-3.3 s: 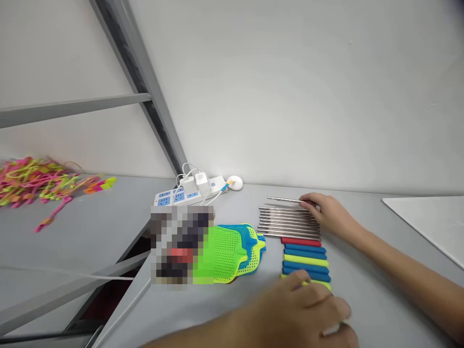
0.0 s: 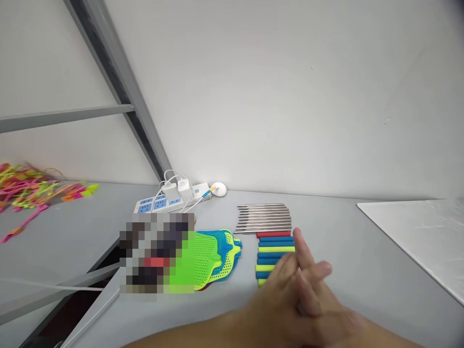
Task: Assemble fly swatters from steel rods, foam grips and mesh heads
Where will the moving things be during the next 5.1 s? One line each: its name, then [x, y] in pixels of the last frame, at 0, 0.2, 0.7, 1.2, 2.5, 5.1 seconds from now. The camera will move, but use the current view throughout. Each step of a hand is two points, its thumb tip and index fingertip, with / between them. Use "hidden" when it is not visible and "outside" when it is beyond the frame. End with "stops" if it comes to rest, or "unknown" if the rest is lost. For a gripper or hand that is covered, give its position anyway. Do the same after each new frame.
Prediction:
left hand: outside/[355, 324] [290, 280]/[287, 246] [294, 260]/[298, 256] [291, 260]/[293, 254] [321, 304]/[313, 296] [334, 339]/[334, 325]
right hand: [273, 333]/[266, 276] [283, 313]/[275, 258] [290, 292]/[276, 277] [293, 292]/[280, 284] outside/[334, 296] unknown

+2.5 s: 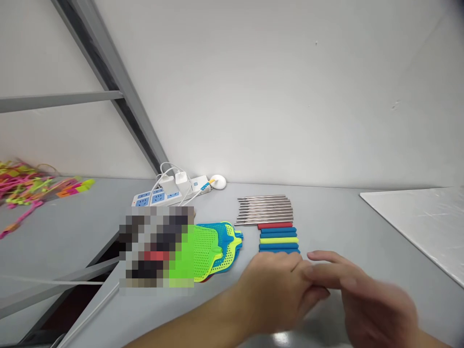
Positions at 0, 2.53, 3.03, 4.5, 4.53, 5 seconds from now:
telescopic steel rod: [262, 197] hidden [371, 238] [333, 241] [333, 241] [316, 245]
green foam grip: hidden [356, 313] [282, 237] [300, 261] [300, 261] [279, 263]
left hand: [325, 293]/[316, 285] [339, 328]/[338, 314] [286, 235]/[274, 221] [312, 267]/[327, 268] [311, 264]/[324, 264] [253, 226]/[277, 237]

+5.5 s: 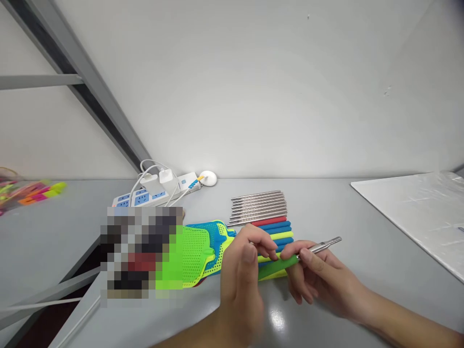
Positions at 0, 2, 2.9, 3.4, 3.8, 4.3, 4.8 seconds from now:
telescopic steel rod: [310, 252] hidden [366, 274] [303, 244] [296, 240] [296, 242] [294, 245]
green mesh swatter head: [183, 256] [193, 253] [284, 238] [236, 229] [234, 228] [229, 227] [227, 234]
left hand: [247, 240]/[275, 255] [196, 274]/[204, 273] [285, 281]/[260, 230] [259, 241]/[274, 267] [254, 240]/[269, 269] [250, 239]/[257, 250] [257, 244]/[261, 278]

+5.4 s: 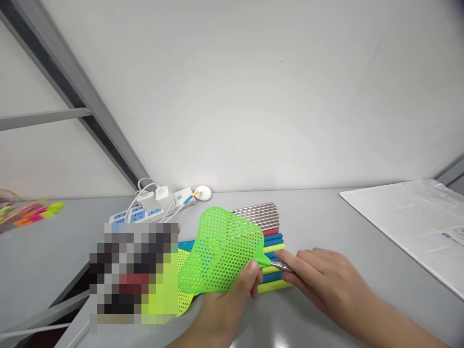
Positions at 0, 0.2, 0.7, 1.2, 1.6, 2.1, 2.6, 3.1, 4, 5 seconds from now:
telescopic steel rod: [283, 267] [276, 260] [263, 260] [272, 264] [266, 264] [266, 258] [256, 230] [263, 258] [252, 248] [233, 272]
green foam grip: hidden hidden [286, 272] [295, 273] [295, 272] [290, 258] [311, 226] [356, 248] [349, 230] [358, 264]
green mesh swatter head: [221, 251] [208, 240] [198, 233] [206, 236] [195, 253] [189, 257] [147, 240] [154, 275] [117, 284] [16, 291]
left hand: [251, 262]/[254, 300] [235, 245]/[244, 267] [228, 241]/[233, 263] [239, 246]/[250, 248] [238, 250]/[259, 246] [237, 244]/[255, 252] [194, 223]/[217, 228] [240, 246]/[262, 257] [235, 238]/[223, 270] [253, 253]/[246, 293]
right hand: [287, 276]/[277, 258] [287, 267]/[278, 254] [286, 276]/[284, 286] [291, 262]/[295, 296] [292, 276]/[281, 264] [293, 262]/[289, 266] [313, 231]/[311, 229] [293, 256]/[290, 251] [295, 237]/[300, 243] [289, 271]/[285, 266]

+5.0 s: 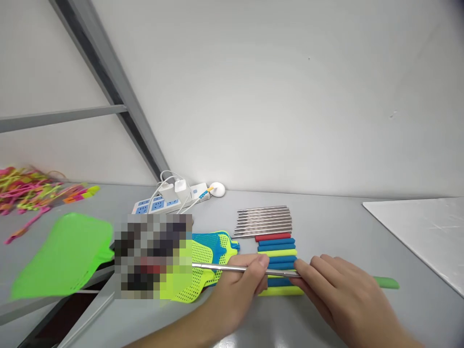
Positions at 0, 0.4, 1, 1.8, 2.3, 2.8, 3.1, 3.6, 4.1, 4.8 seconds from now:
telescopic steel rod: [243, 270] [239, 243] [234, 215] [202, 217] [193, 215] [205, 244] [194, 239] [226, 215] [233, 242] [265, 233]
green foam grip: [383, 283] [380, 262] [413, 237] [365, 233] [341, 231] [313, 257] [317, 252] [346, 226] [317, 255] [338, 244]
green mesh swatter head: [67, 256] [65, 228] [56, 198] [31, 185] [28, 196] [25, 207] [23, 214] [84, 200] [120, 225] [160, 220]
left hand: [264, 253]/[255, 293] [246, 227]/[232, 256] [198, 197]/[190, 224] [207, 201]/[202, 225] [205, 201]/[199, 227] [241, 227]/[238, 263] [240, 224]/[236, 258] [188, 195]/[191, 221] [232, 226]/[235, 258] [175, 211]/[200, 208]
right hand: [301, 278]/[297, 271] [306, 254]/[312, 258] [338, 234]/[341, 231] [323, 237]/[333, 243] [332, 235]/[340, 238] [303, 262]/[311, 264] [314, 256]/[322, 261] [341, 230]/[347, 233] [307, 259]/[315, 264] [326, 245]/[334, 249]

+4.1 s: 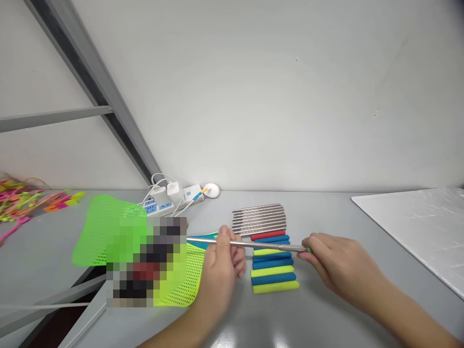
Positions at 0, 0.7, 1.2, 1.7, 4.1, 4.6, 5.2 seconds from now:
telescopic steel rod: [228, 243] [260, 232] [274, 272] [296, 240] [335, 235] stops
green foam grip: [310, 250] [330, 238] hidden hidden [355, 289] stops
green mesh swatter head: [110, 232] [153, 225] [205, 253] [255, 203] [324, 209] stops
telescopic steel rod: [257, 207] [257, 207] [257, 207] hidden hidden [352, 252] [312, 262]
yellow foam grip: [276, 286] [276, 286] [276, 286] [276, 286] [261, 267] [264, 275] [263, 279]
left hand: [227, 226]/[231, 258] [169, 214]/[194, 211] [236, 254]/[267, 250] unknown
right hand: [301, 254]/[309, 259] [319, 240]/[326, 243] [282, 280]/[294, 292] [305, 249]/[311, 279] unknown

